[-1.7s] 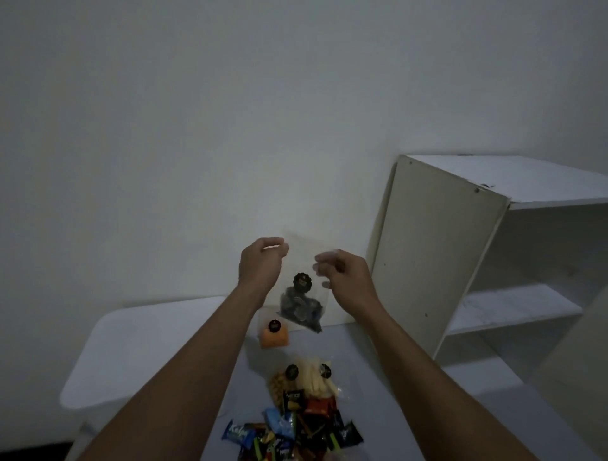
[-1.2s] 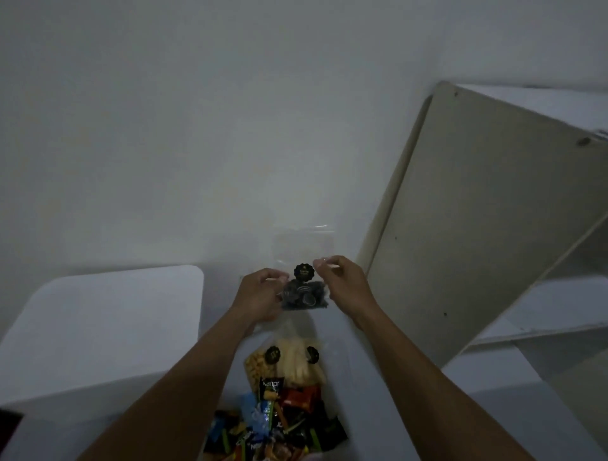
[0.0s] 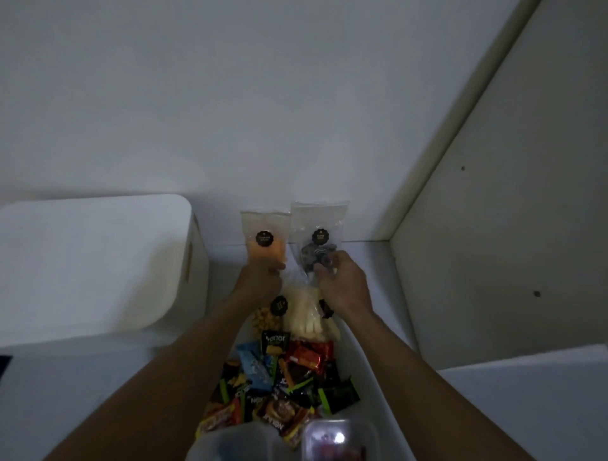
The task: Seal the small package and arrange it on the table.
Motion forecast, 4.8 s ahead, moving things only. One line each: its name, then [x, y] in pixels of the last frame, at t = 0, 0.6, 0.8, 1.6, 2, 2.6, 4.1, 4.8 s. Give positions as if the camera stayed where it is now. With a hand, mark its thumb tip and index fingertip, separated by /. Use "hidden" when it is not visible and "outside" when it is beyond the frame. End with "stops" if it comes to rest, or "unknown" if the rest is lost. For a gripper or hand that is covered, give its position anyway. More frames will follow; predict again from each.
clear bag of golden nugget snacks: [274, 308] [266, 298] [256, 281] [164, 243] [153, 248] [142, 259] [184, 210] [120, 208]
left hand: [272, 279]/[283, 267] [246, 280]/[252, 283] [223, 264]/[231, 264] outside/[23, 67] unknown
right hand: [318, 264]/[324, 257] [290, 295]/[294, 294] [287, 273]/[289, 282] [114, 21]/[126, 65] unknown

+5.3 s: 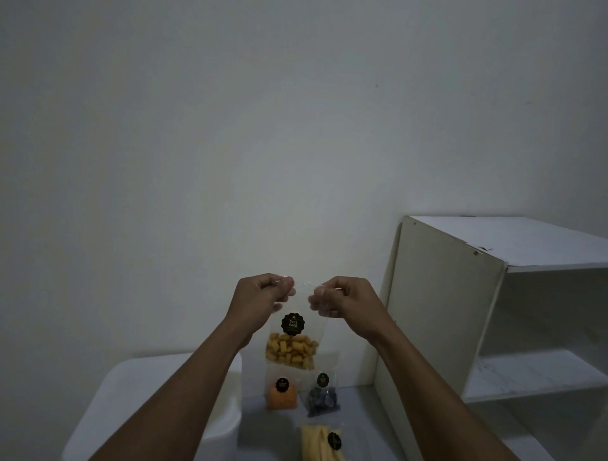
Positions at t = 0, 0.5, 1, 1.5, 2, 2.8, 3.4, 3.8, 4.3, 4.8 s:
clear bag of golden nugget snacks: [293, 326] [310, 314] [307, 323] [312, 331] [296, 350] [282, 396] [280, 398] stops
clear bag of yellow stick snacks: [326, 444] [326, 444] [326, 444] [326, 444] [326, 444] [326, 444] [326, 444] [330, 439] [332, 426] [331, 396]
left hand: [291, 277]/[293, 284] [305, 265]/[297, 266] [309, 289]/[313, 290] [309, 292]/[313, 294] [279, 340]/[273, 322] [271, 396]/[277, 400] [274, 405]/[264, 399] [323, 424]/[305, 412] [317, 422]/[302, 407] [323, 391]/[316, 368]
right hand: [319, 290]/[316, 296] [331, 277]/[329, 282] [317, 283]/[320, 297] [326, 293]/[318, 304] [314, 334]/[306, 334] [303, 388]/[299, 389] [306, 391]/[303, 383] [337, 433]/[345, 415] [357, 428]/[369, 406] [341, 386]/[338, 370]

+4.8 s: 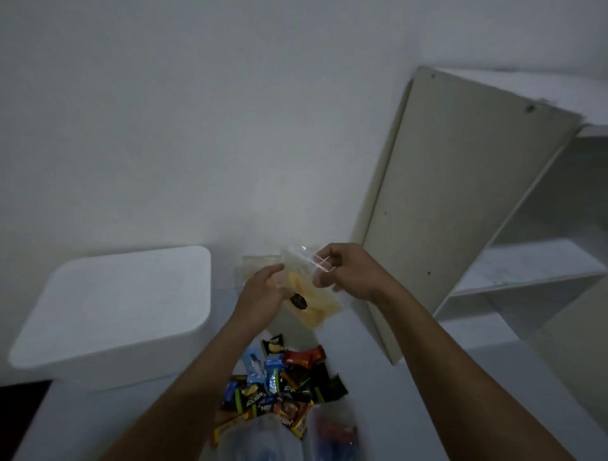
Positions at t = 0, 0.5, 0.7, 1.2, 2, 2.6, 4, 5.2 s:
clear bag of yellow stick snacks: [304, 295] [308, 285] [318, 283] [305, 244] [308, 234] [308, 245] [309, 228] [300, 224]
left hand: [296, 288]/[289, 264] [289, 209]/[289, 215] [298, 194]/[301, 197] [277, 136]/[277, 147] [268, 116]/[272, 129] [277, 127]/[279, 137] [312, 129]/[304, 129] [313, 138]/[314, 145]
right hand: [318, 284]/[315, 266] [328, 208]/[330, 212] [330, 201]/[330, 206] [326, 149]/[329, 150] [346, 136]/[340, 144] [318, 132]/[318, 146] [350, 130]/[350, 143] [340, 145]/[336, 152]

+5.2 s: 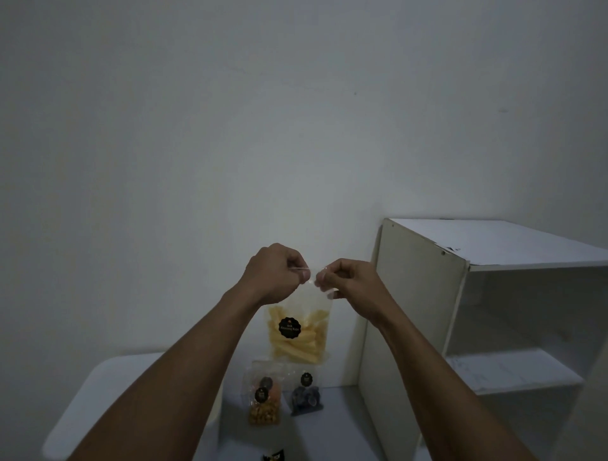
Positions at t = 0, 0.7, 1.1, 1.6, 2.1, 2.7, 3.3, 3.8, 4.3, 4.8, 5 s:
clear bag of yellow stick snacks: [297, 323] [300, 320] [296, 329] [296, 324] [292, 320] [291, 339] [312, 384] [311, 399] stops
left hand: [308, 272]/[309, 275] [295, 270]/[295, 270] [291, 270]/[294, 277] [296, 263]/[289, 281] [299, 281]/[304, 285] [288, 295]/[286, 293] [303, 373]/[300, 379] [295, 397]/[298, 390] [298, 395]/[288, 384] [245, 340]/[236, 338] [188, 347]/[178, 347]
right hand: [324, 276]/[322, 280] [327, 274]/[327, 280] [325, 282]/[324, 287] [312, 286]/[310, 287] [315, 286]/[309, 293] [317, 314]/[310, 313] [324, 371]/[325, 368] [326, 393]/[327, 381] [325, 393]/[331, 377] [278, 351]/[287, 339] [236, 350]/[252, 344]

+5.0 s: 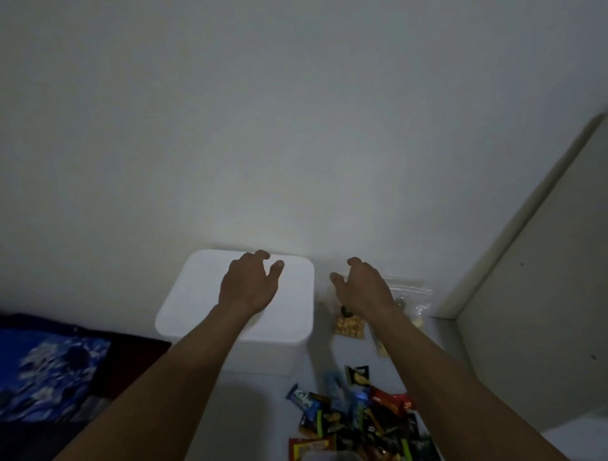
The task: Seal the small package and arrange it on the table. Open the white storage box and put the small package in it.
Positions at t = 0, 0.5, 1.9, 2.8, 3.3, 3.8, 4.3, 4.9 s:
white storage box lid: [237, 297] [249, 296] [241, 278] [177, 422] outside outside [202, 401] [202, 401]
left hand: [279, 259]/[267, 255] [206, 284]/[190, 260] [186, 274]/[158, 247] [84, 442]/[88, 388] outside/[112, 438] outside/[119, 444] [183, 440]/[179, 394] [365, 330]/[358, 304]
right hand: [334, 272]/[349, 265] [276, 286]/[304, 283] [279, 281]/[308, 272] [215, 457]/[277, 418] outside outside outside/[277, 447] [399, 336]/[415, 326]

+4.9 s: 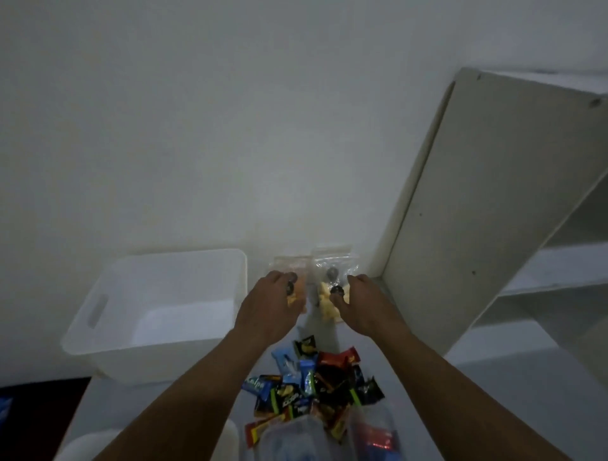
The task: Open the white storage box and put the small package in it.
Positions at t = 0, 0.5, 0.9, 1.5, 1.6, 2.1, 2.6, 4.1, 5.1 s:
clear bag of golden nugget snacks: [291, 290] [291, 290] [294, 292] [298, 278] [300, 271] [254, 236] [148, 242] [199, 301] [209, 301]
clear bag of yellow stick snacks: [333, 292] [333, 292] [335, 291] [349, 278] [353, 270] [324, 236] [233, 247] [239, 294] [239, 294]
left hand: [302, 294]/[293, 273] [293, 277]/[279, 260] [286, 278]/[271, 261] [294, 265]/[297, 262] [291, 255]/[300, 247] [244, 209]/[255, 205] [146, 216]/[159, 214] [202, 285]/[210, 284] [229, 253]/[227, 247]
right hand: [334, 292]/[347, 282] [343, 267]/[350, 249] [337, 277]/[349, 259] [361, 251]/[365, 261] [365, 243]/[366, 251] [339, 192]/[321, 186] [239, 203]/[237, 208] [241, 264]/[245, 248] [260, 262]/[274, 250]

